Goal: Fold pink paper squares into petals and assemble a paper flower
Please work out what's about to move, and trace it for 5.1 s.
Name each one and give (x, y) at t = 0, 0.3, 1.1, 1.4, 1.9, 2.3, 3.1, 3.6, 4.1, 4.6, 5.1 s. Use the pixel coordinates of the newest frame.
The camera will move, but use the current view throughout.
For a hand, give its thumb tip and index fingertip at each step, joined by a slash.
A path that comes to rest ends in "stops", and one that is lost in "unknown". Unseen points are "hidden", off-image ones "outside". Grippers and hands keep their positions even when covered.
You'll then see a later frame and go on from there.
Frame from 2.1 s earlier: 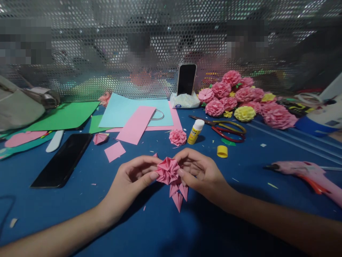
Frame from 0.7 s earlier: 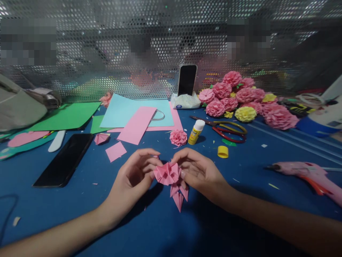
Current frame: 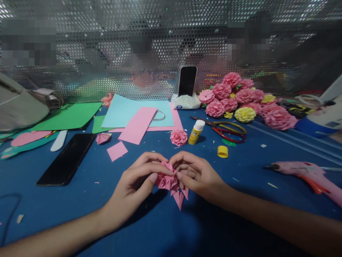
pink folded paper flower assembly: (166, 177) (166, 175) (165, 175) (166, 175) (168, 175) (168, 176) (172, 202) (166, 210) (165, 206) (163, 202) (163, 198)
left hand: (159, 171)/(175, 176) (162, 172)/(166, 169) (169, 177)/(164, 164) (170, 177)/(166, 161) (167, 167)/(169, 170) (166, 172)/(166, 169) (174, 197)/(184, 200) (177, 210)/(174, 196) (176, 212)/(174, 200) (173, 205)/(169, 192) (173, 203)/(168, 191)
right hand: (175, 178)/(169, 168) (176, 175)/(170, 167) (169, 186)/(172, 173) (172, 179)/(174, 170) (174, 181)/(176, 169) (175, 183)/(174, 167) (167, 195)/(168, 185) (172, 220)/(167, 185) (173, 224)/(172, 202) (173, 215)/(176, 204) (173, 204)/(175, 198)

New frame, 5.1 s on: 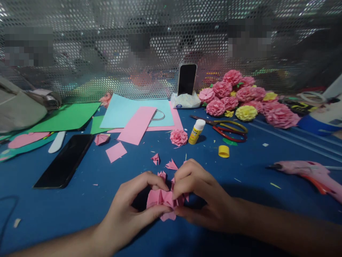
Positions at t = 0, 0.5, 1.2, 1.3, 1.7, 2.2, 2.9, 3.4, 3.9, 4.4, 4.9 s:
pink folded paper flower assembly: (163, 202) (160, 200) (157, 198) (157, 197) (157, 200) (159, 194) (162, 202) (163, 203) (162, 203) (162, 203) (161, 201)
left hand: (173, 206)/(168, 194) (171, 207)/(164, 193) (165, 197)/(163, 191) (165, 196)/(163, 190) (163, 198)/(162, 195) (166, 196)/(165, 190) (173, 205)/(170, 200) (175, 208)/(172, 203) (176, 208)/(173, 202) (175, 208)/(173, 200) (174, 206)/(172, 198)
right hand: (173, 208)/(175, 202) (175, 211)/(176, 205) (172, 200)/(173, 201) (171, 205)/(172, 202) (170, 208)/(176, 205) (172, 203)/(179, 203) (180, 199)/(174, 202) (179, 193)/(178, 204) (178, 199)/(179, 204) stops

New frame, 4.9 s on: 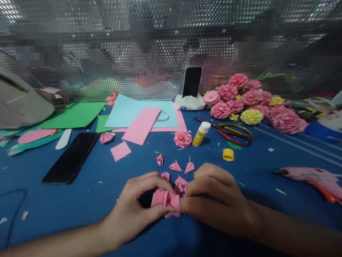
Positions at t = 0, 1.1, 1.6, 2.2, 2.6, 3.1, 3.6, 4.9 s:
left hand: (179, 207)/(177, 199) (180, 203)/(176, 197) (180, 204)/(176, 196) (180, 206)/(176, 199) (176, 205)/(175, 198) (178, 208)/(174, 197) (175, 201)/(173, 192) (175, 201)/(176, 197)
right hand: (185, 200)/(181, 203) (187, 204)/(178, 202) (183, 198)/(182, 202) (182, 202)/(183, 202) (180, 214)/(182, 197) (182, 211)/(181, 201) (186, 193)/(181, 196) (173, 216)/(180, 203)

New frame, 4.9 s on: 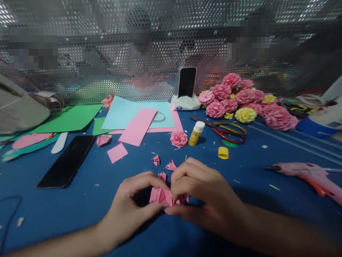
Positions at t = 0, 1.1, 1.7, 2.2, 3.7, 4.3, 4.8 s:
pink folded paper flower assembly: (165, 197) (162, 200) (166, 208) (165, 212) (163, 205) (167, 214) (166, 213)
left hand: (171, 201)/(171, 196) (173, 204)/(171, 200) (178, 211)/(175, 213) (180, 215)/(176, 213) (176, 208)/(175, 200) (181, 216)/(178, 208) (181, 220)/(178, 214)
right hand: (167, 215)/(174, 201) (173, 203)/(166, 202) (168, 203)/(168, 211) (169, 204)/(165, 213) (172, 199)/(171, 201) (171, 201)/(171, 207) (172, 203)/(170, 212)

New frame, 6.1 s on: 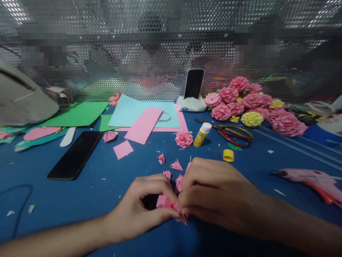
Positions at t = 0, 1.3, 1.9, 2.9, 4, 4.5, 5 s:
pink folded paper flower assembly: (170, 207) (167, 195) (170, 198) (168, 196) (171, 203) (170, 203) (165, 189)
left hand: (189, 216)/(184, 214) (180, 197)/(172, 198) (182, 204)/(173, 205) (180, 198)/(176, 203) (182, 205)/(185, 205) (182, 204)/(184, 209) (174, 191)/(168, 181)
right hand: (182, 208)/(184, 210) (182, 196)/(181, 198) (171, 216)/(179, 193) (176, 199)/(179, 197) (176, 212)/(184, 204) (177, 210)/(184, 205) (181, 192)/(185, 196)

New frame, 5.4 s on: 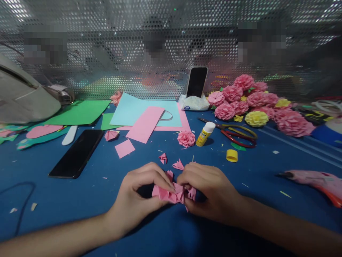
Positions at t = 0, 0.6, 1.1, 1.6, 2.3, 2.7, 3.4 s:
pink folded paper flower assembly: (169, 193) (170, 193) (170, 195) (172, 196) (178, 198) (178, 195) (178, 201)
left hand: (178, 198)/(176, 196) (179, 198)/(181, 186) (178, 196)/(176, 177) (182, 204)/(179, 178) (180, 199)/(180, 199) (181, 197)/(181, 191) (180, 200)/(185, 202)
right hand: (185, 192)/(183, 192) (182, 192)/(180, 193) (184, 193)/(178, 194) (184, 195)/(180, 196) (175, 195)/(174, 188) (184, 195)/(181, 191) (176, 203)/(177, 195)

